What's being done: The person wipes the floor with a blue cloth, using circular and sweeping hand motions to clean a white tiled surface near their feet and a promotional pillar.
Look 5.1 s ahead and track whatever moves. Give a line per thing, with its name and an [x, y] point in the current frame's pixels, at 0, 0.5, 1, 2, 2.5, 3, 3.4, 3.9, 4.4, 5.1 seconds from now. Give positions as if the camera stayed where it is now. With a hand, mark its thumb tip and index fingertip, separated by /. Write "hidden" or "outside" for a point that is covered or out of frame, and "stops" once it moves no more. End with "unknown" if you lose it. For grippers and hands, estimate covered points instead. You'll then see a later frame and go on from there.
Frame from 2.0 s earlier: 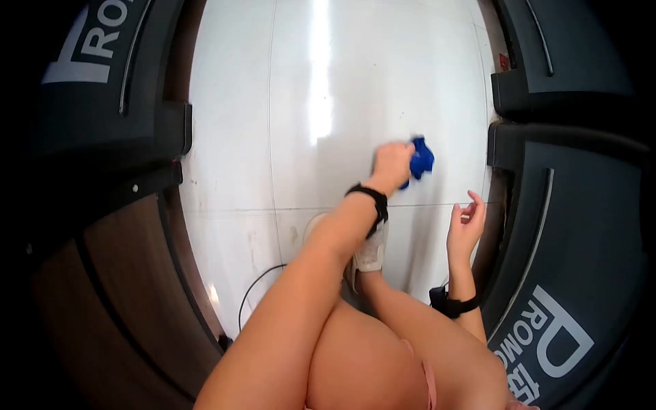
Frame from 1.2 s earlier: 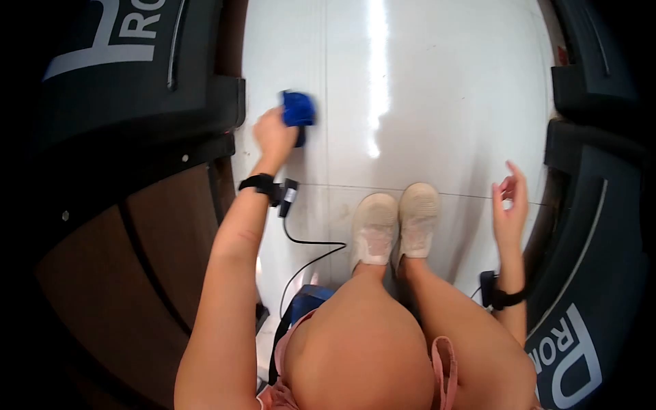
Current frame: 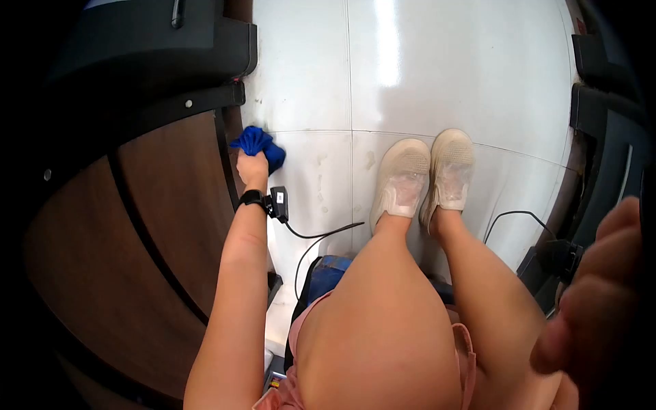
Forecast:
blue cloth: [258, 147] [277, 187] [265, 113] [279, 185] [263, 77] [284, 226] [279, 146] [275, 125] [265, 109] [282, 133]
left hand: [257, 144]/[247, 145] [280, 193]/[270, 187] [267, 122]/[257, 112] [281, 192]/[271, 182] [265, 89]/[255, 82] [285, 235]/[277, 223] [278, 154]/[265, 141] [274, 139]/[267, 116] [260, 121]/[257, 100] [276, 144]/[275, 124]
right hand: [551, 275]/[568, 279] [527, 221]/[570, 225] [532, 146]/[573, 79] [518, 134]/[534, 79] [510, 98]/[518, 41] [510, 111]/[519, 61] [486, 115]/[490, 60] [512, 98]/[520, 45] [521, 97]/[531, 48] [516, 117]/[522, 72]

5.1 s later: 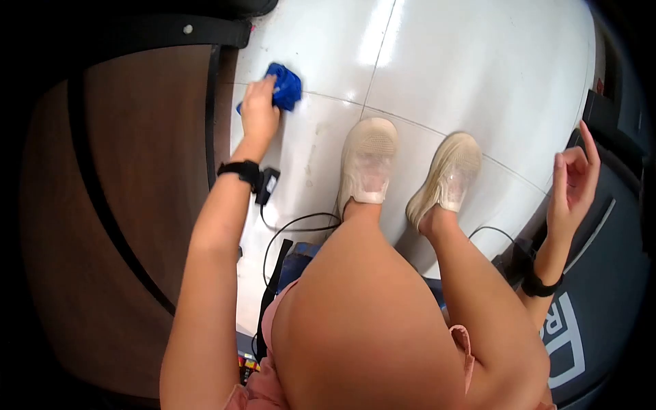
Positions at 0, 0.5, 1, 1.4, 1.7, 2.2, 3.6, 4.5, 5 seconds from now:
blue cloth: [281, 88] [279, 94] [270, 34] [267, 85] [271, 28] [279, 120] [296, 30] [407, 27] [277, 116]
left hand: [270, 100]/[277, 76] [263, 106]/[268, 82] [257, 43]/[258, 27] [253, 96]/[257, 73] [257, 35]/[258, 20] [263, 134]/[269, 110] [280, 39]/[283, 20] [398, 25]/[404, 24] [264, 130]/[267, 106]
right hand: [557, 150]/[578, 120] [567, 145]/[589, 116] [504, 109]/[503, 83] [491, 137]/[489, 116] [487, 136]/[486, 115] [473, 145]/[473, 126] [478, 149]/[483, 130] [496, 155]/[504, 134] [490, 154]/[498, 134]

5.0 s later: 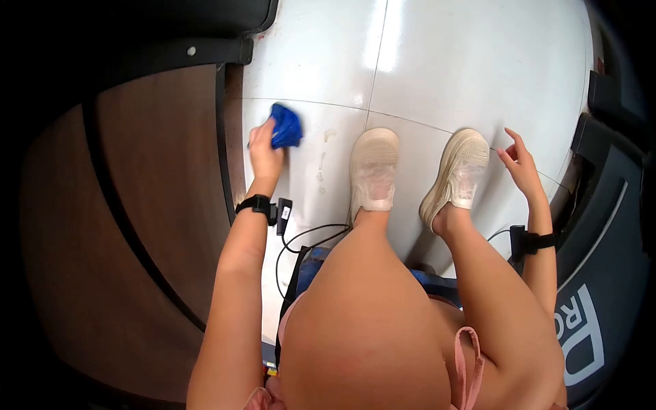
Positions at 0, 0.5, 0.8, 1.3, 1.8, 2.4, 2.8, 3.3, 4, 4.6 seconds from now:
blue cloth: [285, 126] [272, 146] [261, 118] [260, 127] [265, 129] [262, 137] [256, 95] [286, 76] [250, 106] [299, 136]
left hand: [274, 141]/[274, 118] [266, 160]/[258, 140] [256, 129]/[248, 113] [253, 139]/[246, 117] [263, 145]/[255, 119] [258, 153]/[251, 129] [249, 108]/[242, 86] [280, 91]/[276, 64] [247, 127]/[235, 110] [288, 153]/[288, 127]
right hand: [498, 148]/[504, 127] [480, 172]/[488, 152] [479, 183]/[488, 163] unknown

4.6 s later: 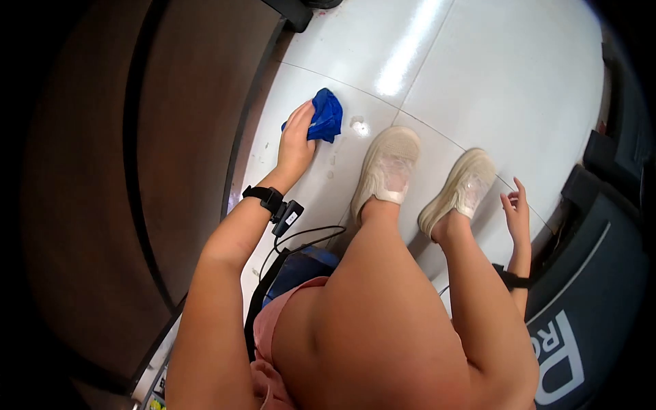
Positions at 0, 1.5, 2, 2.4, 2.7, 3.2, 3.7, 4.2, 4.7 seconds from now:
blue cloth: [323, 116] [390, 63] [369, 97] [332, 161] [351, 140] [398, 81] [383, 89] stops
left hand: [307, 130]/[315, 104] [380, 65]/[396, 47] [355, 98]/[375, 84] [321, 164]/[339, 153] [339, 144]/[356, 129] [386, 82]/[402, 67] [342, 117]/[338, 103] [270, 229]/[274, 235] [284, 237]/[286, 233]
right hand: [500, 188]/[510, 171] [509, 176]/[518, 162] [491, 201]/[501, 187] [474, 213]/[486, 200] [478, 213]/[489, 200] [500, 181]/[510, 167] [492, 190]/[499, 173] [491, 200]/[497, 185] [487, 195]/[493, 180]

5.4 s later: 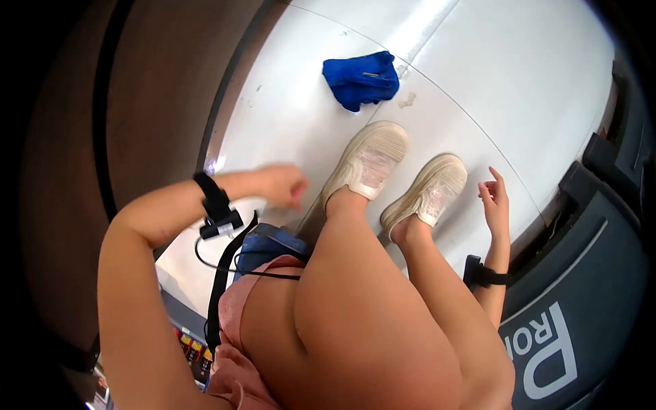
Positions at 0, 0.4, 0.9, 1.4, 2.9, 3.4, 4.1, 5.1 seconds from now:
blue cloth: [362, 79] [374, 74] [386, 66] [277, 40] [244, 92] [296, 177] [233, 121] [276, 123]
left hand: [297, 207]/[290, 198] [368, 91]/[374, 59] [385, 72]/[395, 54] [275, 49]/[265, 28] [234, 98]/[229, 90] [276, 188]/[290, 172] [222, 125]/[220, 114] [267, 130]/[268, 116]
right hand: [481, 183]/[490, 166] [467, 201]/[477, 186] [471, 192]/[480, 176] [476, 176]/[481, 161] [454, 210]/[469, 192] [449, 223]/[463, 205] [453, 225]/[465, 208] [449, 217]/[458, 200]

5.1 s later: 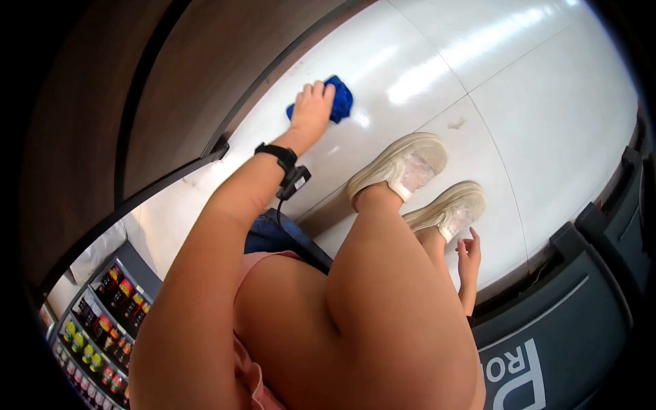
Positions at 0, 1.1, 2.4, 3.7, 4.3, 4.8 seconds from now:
blue cloth: [332, 99] [306, 60] [275, 102] [376, 56] [510, 192] [512, 207]
left hand: [323, 101]/[329, 88] [294, 54]/[296, 45] [272, 111]/[269, 84] [362, 59]/[377, 36] [495, 184]/[540, 170] [460, 140]/[459, 127]
right hand: [460, 238]/[470, 226] [466, 241]/[476, 228] [447, 245]/[456, 231] [470, 239]/[481, 226] [492, 200]/[532, 179] [511, 226]/[523, 222]

